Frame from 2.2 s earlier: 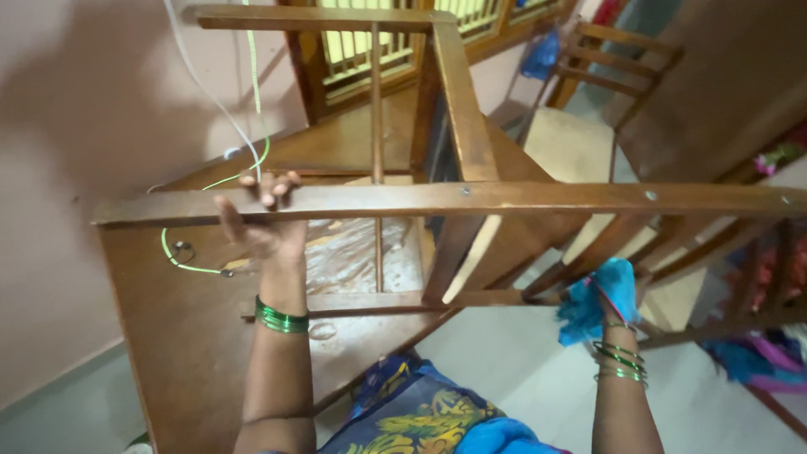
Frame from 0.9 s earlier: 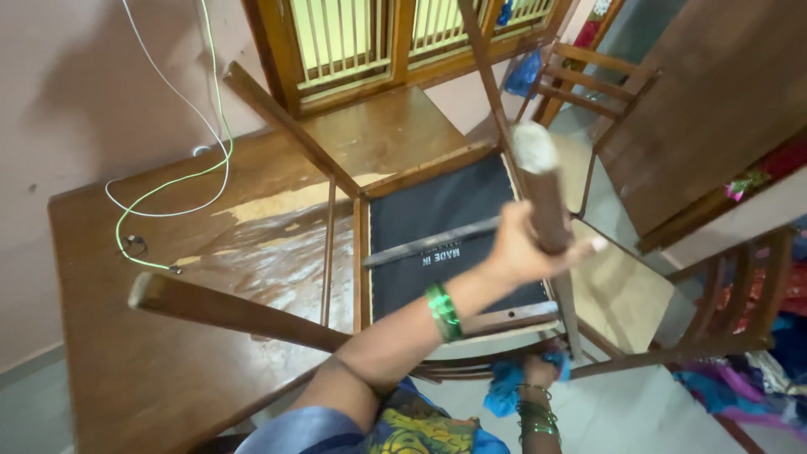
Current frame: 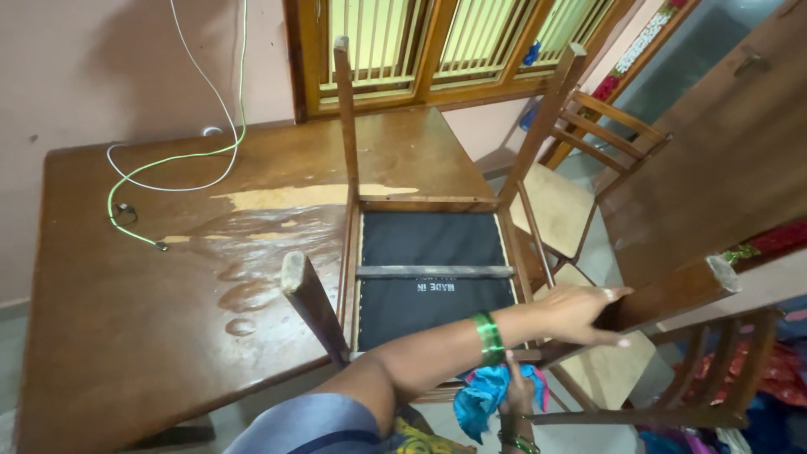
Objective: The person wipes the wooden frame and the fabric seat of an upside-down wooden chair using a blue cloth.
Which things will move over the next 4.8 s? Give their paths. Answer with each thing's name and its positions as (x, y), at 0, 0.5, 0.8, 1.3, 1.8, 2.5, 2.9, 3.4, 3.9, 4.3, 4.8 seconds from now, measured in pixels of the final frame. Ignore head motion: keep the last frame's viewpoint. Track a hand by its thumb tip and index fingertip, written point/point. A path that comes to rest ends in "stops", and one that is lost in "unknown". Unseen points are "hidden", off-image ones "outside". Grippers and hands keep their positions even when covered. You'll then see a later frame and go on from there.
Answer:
wooden chair with fabric seat: (431, 270) (428, 268) (425, 263) (428, 261) (426, 257) (416, 256) (420, 257) (438, 248) (427, 249) stops
blue cloth: (489, 395) (495, 386) (496, 362) (501, 360) (534, 271) (382, 292) (463, 278) (383, 286) (479, 253) (442, 288) (491, 267)
left hand: (624, 344)/(628, 290) (488, 363)/(488, 349) (400, 295)/(415, 298) (426, 293)/(401, 241) (428, 303)/(408, 268) (362, 285)/(348, 248) (363, 252)/(348, 209) (358, 218)/(343, 186) (355, 208)/(345, 182) (362, 217)/(339, 175) (362, 218)/(339, 176)
right hand: (511, 350)/(507, 357) (508, 326)/(502, 336) (511, 314)/(514, 338) (519, 318)/(514, 336) (538, 278)/(550, 275) (398, 316)/(402, 301) (450, 298)/(460, 297) (396, 303)/(382, 291) (495, 255)/(496, 254) (443, 323)/(449, 315) (487, 273)/(490, 269)

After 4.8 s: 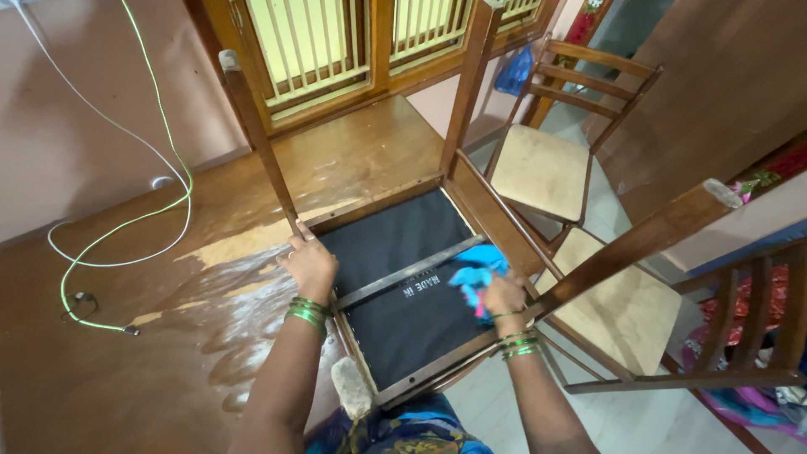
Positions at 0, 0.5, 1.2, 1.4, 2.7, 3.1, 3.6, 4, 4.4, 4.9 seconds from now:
blue cloth: (479, 275) (387, 347) (369, 353) (455, 271) (430, 285) (422, 310) (412, 282) (403, 274) (419, 235) (348, 245)
right hand: (476, 283)/(479, 277) (407, 346)/(397, 339) (390, 352)/(372, 344) (464, 283)/(458, 282) (422, 317)/(409, 303) (444, 318)/(438, 310) (402, 303)/(394, 294) (415, 253)/(414, 232) (414, 245)/(419, 222) (356, 267)/(339, 257)

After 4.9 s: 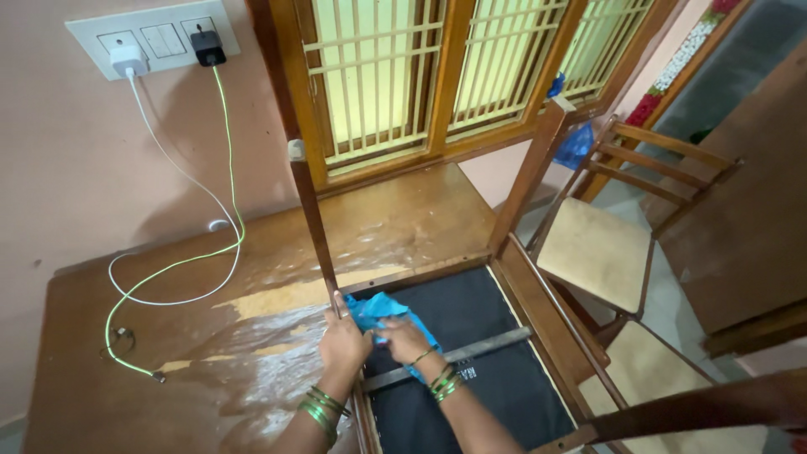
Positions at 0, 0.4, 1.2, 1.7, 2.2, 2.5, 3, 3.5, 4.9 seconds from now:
blue cloth: (385, 315) (480, 280) (434, 331) (447, 323) (406, 322) (401, 313) (450, 289) (459, 297) (441, 295)
right hand: (390, 341)/(374, 328) (477, 289)/(477, 274) (443, 341)/(438, 335) (494, 304)/(511, 290) (378, 349)/(376, 326) (402, 311)/(390, 297) (429, 313)/(434, 283) (451, 319)/(451, 295) (415, 323)/(423, 296)

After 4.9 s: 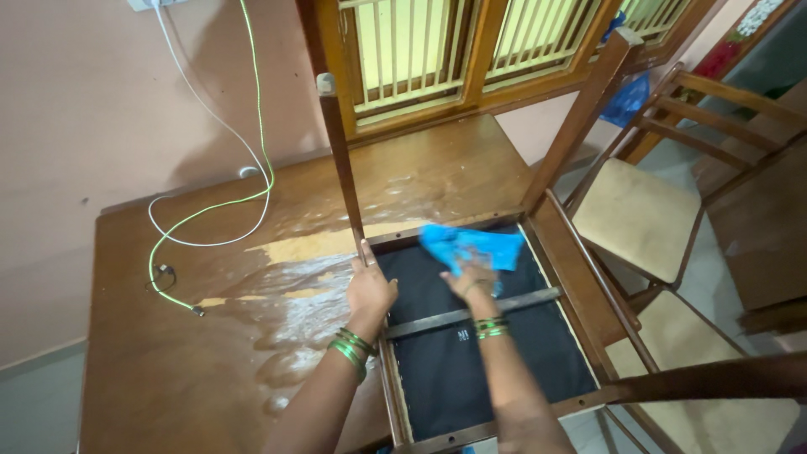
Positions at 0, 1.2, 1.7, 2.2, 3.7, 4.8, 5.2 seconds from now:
blue cloth: (469, 248) (431, 258) (445, 272) (518, 254) (525, 236) (411, 294) (453, 337)
right hand: (441, 275)/(450, 248) (439, 282)/(434, 268) (432, 293)/(438, 289) (508, 265)/(525, 255) (516, 253)/(531, 232) (407, 320)/(396, 311) (468, 347)/(464, 338)

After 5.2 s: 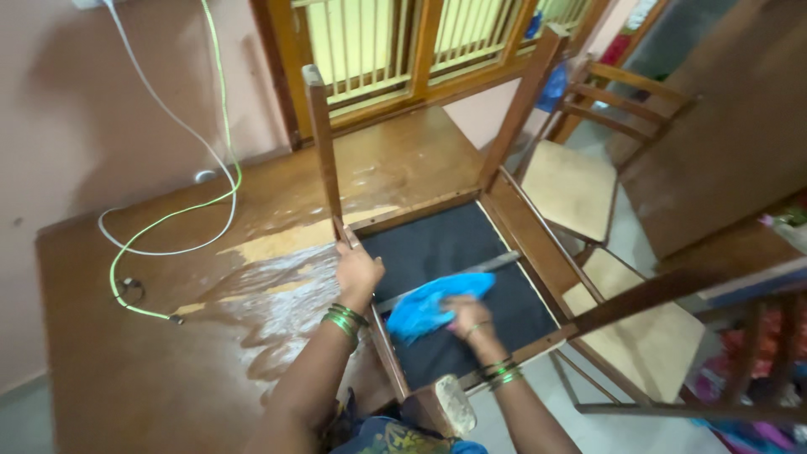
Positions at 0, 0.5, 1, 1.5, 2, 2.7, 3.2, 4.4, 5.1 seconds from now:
blue cloth: (435, 303) (424, 342) (505, 307) (511, 308) (476, 356) (555, 325) (436, 363) (480, 295) (445, 304)
right hand: (450, 309)/(444, 302) (435, 378)/(428, 359) (483, 333)/(495, 318) (510, 342)/(523, 318) (466, 396)/(457, 372) (543, 339)/(545, 331) (440, 401)/(437, 393) (484, 293)/(486, 280) (448, 316)/(445, 301)

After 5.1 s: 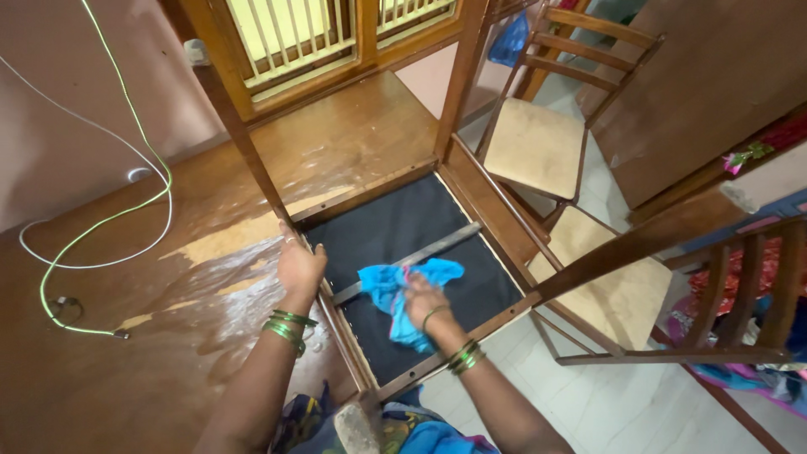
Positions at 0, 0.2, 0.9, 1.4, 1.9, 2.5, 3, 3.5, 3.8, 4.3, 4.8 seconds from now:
blue cloth: (403, 290) (438, 272) (426, 315) (445, 218) (383, 227) (407, 196) (322, 241) (361, 283) (443, 220) (369, 218) (336, 251)
left hand: (321, 247)/(274, 221) (321, 247)/(274, 221) (319, 248)/(272, 221) (319, 249)/(271, 225) (316, 249)/(267, 224) (311, 250)/(267, 225) (300, 252)/(272, 229) stops
right hand: (407, 302)/(403, 287) (440, 268)/(442, 255) (412, 327)/(416, 327) (458, 213)/(476, 193) (362, 244)/(370, 216) (389, 206)/(396, 180) (317, 250)/(311, 237) (368, 262)/(357, 253) (422, 224)/(435, 209) (386, 220)/(385, 202) (352, 263)/(337, 247)

